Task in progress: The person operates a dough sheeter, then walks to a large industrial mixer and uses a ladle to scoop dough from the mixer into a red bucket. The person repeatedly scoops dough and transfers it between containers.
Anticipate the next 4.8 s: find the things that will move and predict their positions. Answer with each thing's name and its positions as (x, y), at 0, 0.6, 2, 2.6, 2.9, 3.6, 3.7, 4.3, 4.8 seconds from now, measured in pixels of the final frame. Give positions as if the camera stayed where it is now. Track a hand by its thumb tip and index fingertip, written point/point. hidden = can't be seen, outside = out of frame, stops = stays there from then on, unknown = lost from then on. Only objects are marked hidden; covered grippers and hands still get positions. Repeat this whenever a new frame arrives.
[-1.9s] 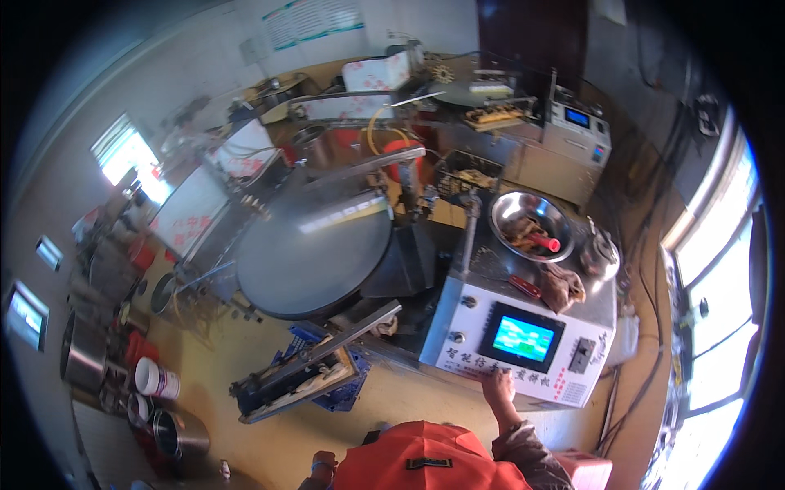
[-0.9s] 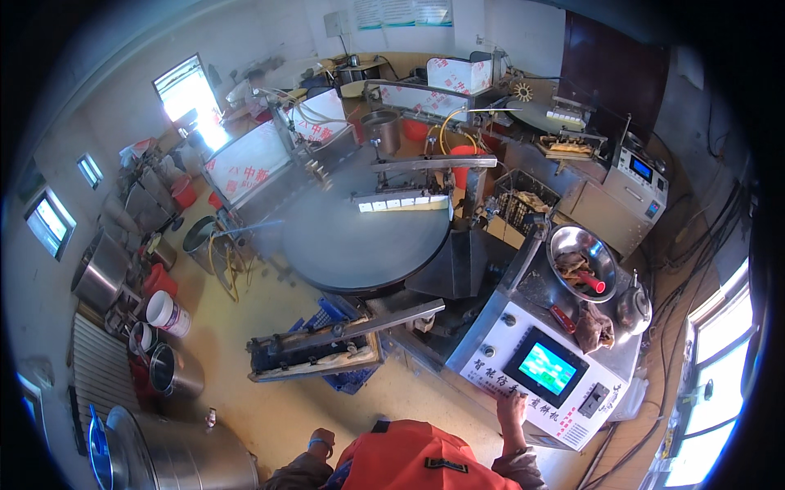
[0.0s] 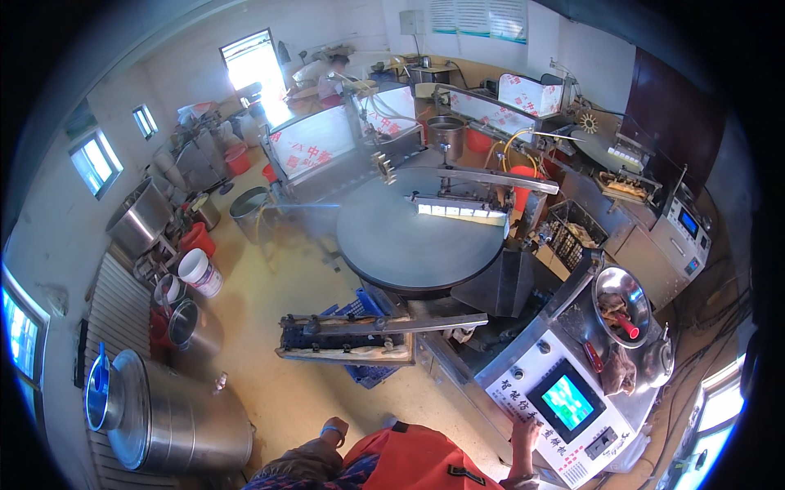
left hand: (341, 434)/(337, 430) (340, 434)/(335, 430) (345, 431)/(342, 431) (341, 434)/(338, 432) (342, 433)/(338, 431) (326, 447)/(324, 445) (321, 457)/(319, 456) (273, 467)/(279, 471) (244, 437)/(247, 439)
right hand: (517, 419)/(531, 421) (515, 419)/(529, 423) (517, 418)/(533, 422) (518, 420)/(531, 424) (517, 421)/(530, 424) (518, 417)/(535, 420) (521, 419)/(536, 420) (442, 398)/(447, 406) (250, 330)/(256, 335)

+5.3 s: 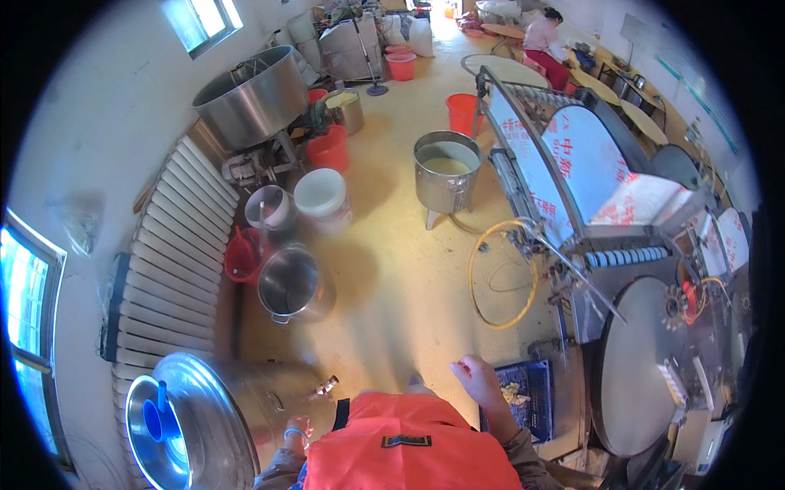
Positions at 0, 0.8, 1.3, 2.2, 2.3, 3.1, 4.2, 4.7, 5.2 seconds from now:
left hand: (307, 416)/(309, 417) (318, 233)/(320, 239) (309, 210)/(310, 215) (332, 145)/(331, 148) (332, 145)/(331, 148) (346, 114)/(348, 115) (396, 53)/(396, 54) (429, 45)/(429, 45) (466, 42)/(465, 42)
right hand: (455, 367)/(461, 368) (428, 197)/(434, 201) (405, 114)/(408, 119) (404, 85)/(405, 87) (403, 84)/(404, 86) (411, 60)/(413, 62) (442, 46)/(442, 49) (468, 41)/(467, 44) (474, 40)/(473, 42)

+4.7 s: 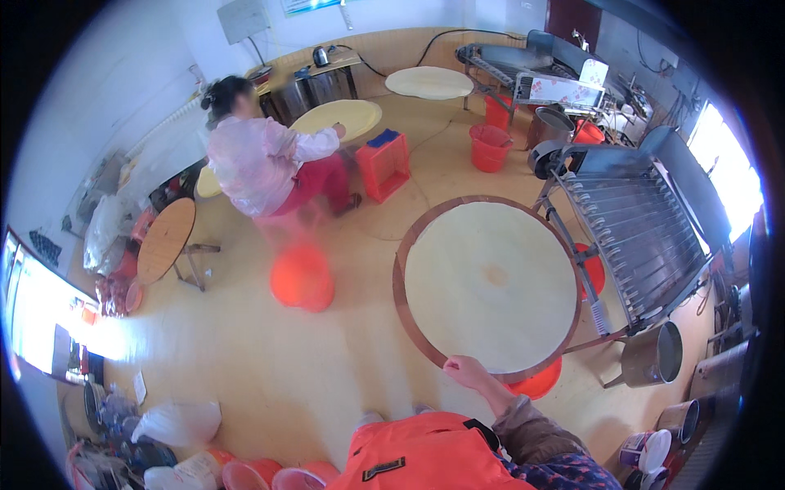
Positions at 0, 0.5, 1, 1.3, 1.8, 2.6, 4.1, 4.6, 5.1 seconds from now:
left hand: (332, 459)/(334, 460) (269, 353)/(269, 354) (293, 282)/(293, 285) (307, 241)/(307, 245) (365, 172)/(365, 175) (410, 136)/(410, 137) (417, 89)/(418, 91) (417, 73)/(418, 73) (415, 100)/(412, 101)
right hand: (447, 369)/(449, 370) (426, 348)/(428, 352) (421, 265)/(421, 270) (429, 234)/(428, 238) (442, 197)/(442, 202) (498, 128)/(498, 132) (466, 92)/(466, 97) (466, 82)/(465, 85) (464, 98)/(465, 99)

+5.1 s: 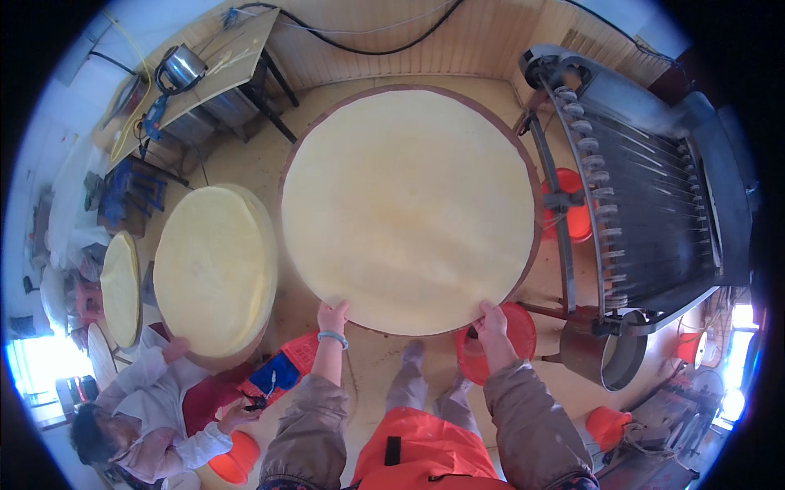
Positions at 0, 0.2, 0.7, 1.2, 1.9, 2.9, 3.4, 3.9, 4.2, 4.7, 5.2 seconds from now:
red plastic bucket with wire handle: (497, 342) (497, 342) (497, 342) (497, 342) (492, 342) (542, 384) (537, 452) outside outside outside outside
long-handled metal ladle: (498, 347) (498, 347) (498, 347) (488, 357) (490, 354) (519, 364) (516, 429) (451, 449) (385, 466) (274, 486) outside
left hand: (346, 302)/(339, 296) (336, 293)/(330, 287) (361, 340)/(354, 334) (439, 339)/(434, 343) (451, 355)/(461, 361) (518, 370)/(523, 380) (561, 434)/(556, 446) outside outside outside outside
right hand: (483, 303)/(485, 298) (475, 305)/(477, 300) (491, 386)/(491, 385) (500, 399)/(505, 400) (501, 382)/(504, 375) (537, 392)/(534, 391) (516, 470)/(515, 465) (439, 486)/(437, 479) outside outside outside

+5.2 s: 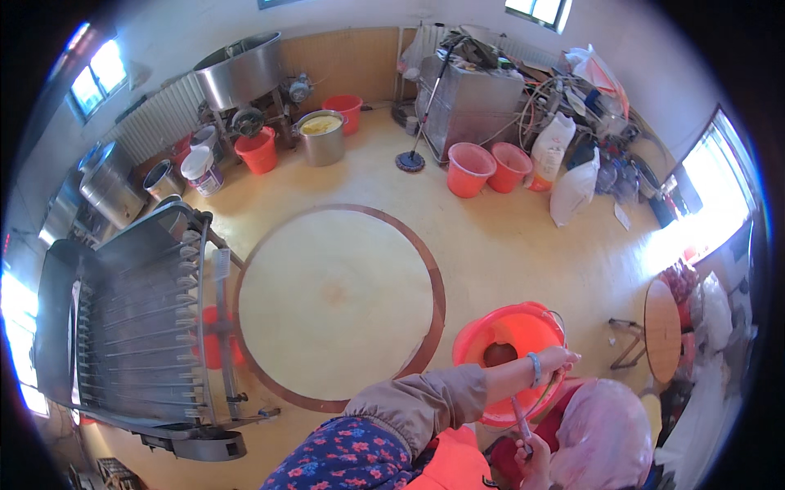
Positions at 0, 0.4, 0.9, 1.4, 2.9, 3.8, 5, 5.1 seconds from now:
red plastic bucket with wire handle: (509, 361) (526, 270) (481, 171) (394, 136) (223, 165) (227, 187) (222, 179) (222, 180)
long-handled metal ladle: (514, 402) (534, 313) (503, 212) (429, 133) (237, 39) (215, 77) (230, 68) (229, 67)
left hand: (577, 355)/(572, 360) (567, 251)/(563, 254) (500, 145)/(498, 148) (387, 107)/(387, 110) (203, 152)/(204, 153) (208, 180)/(210, 181) (215, 166)/(214, 165) (215, 167)/(215, 166)
right hand: (531, 438)/(525, 434) (561, 331)/(556, 332) (524, 218)/(523, 218) (466, 131)/(457, 133) (259, 31)/(259, 34) (223, 74)/(222, 75) (236, 55)/(235, 58) (237, 52)/(235, 55)

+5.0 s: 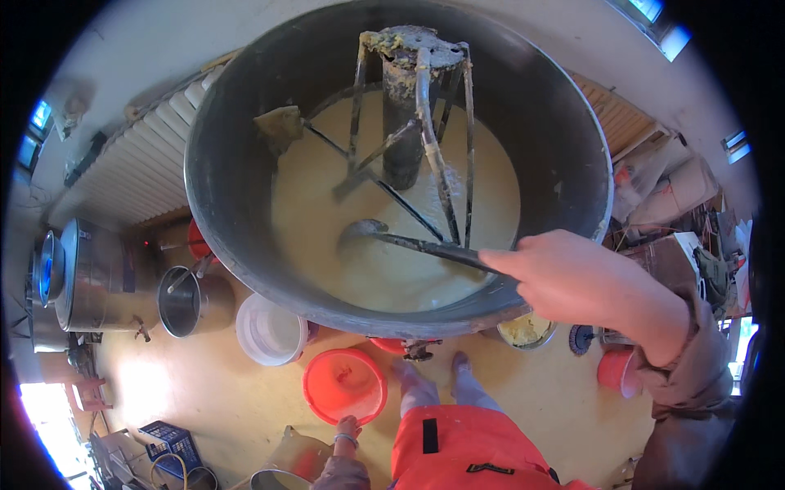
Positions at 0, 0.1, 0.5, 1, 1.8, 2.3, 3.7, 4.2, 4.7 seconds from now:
long-handled metal ladle: (420, 246) (420, 247) (469, 240) (475, 246) (462, 230) (379, 401) (372, 416) stops
left hand: (350, 416)/(350, 416) (352, 416)/(352, 416) (353, 403)/(354, 402) (354, 417)/(360, 420) (436, 441)/(433, 435) (416, 417)/(422, 414) (486, 459)/(487, 459) (489, 411)/(493, 413) (539, 397)/(539, 398)
right hand: (524, 288)/(490, 256) (549, 294)/(509, 259) (644, 376)/(633, 327) (633, 353)/(627, 318) (635, 406)/(602, 372) (429, 443)/(414, 437) (607, 355)/(608, 361) (631, 359)/(629, 363) (648, 305)/(647, 309)

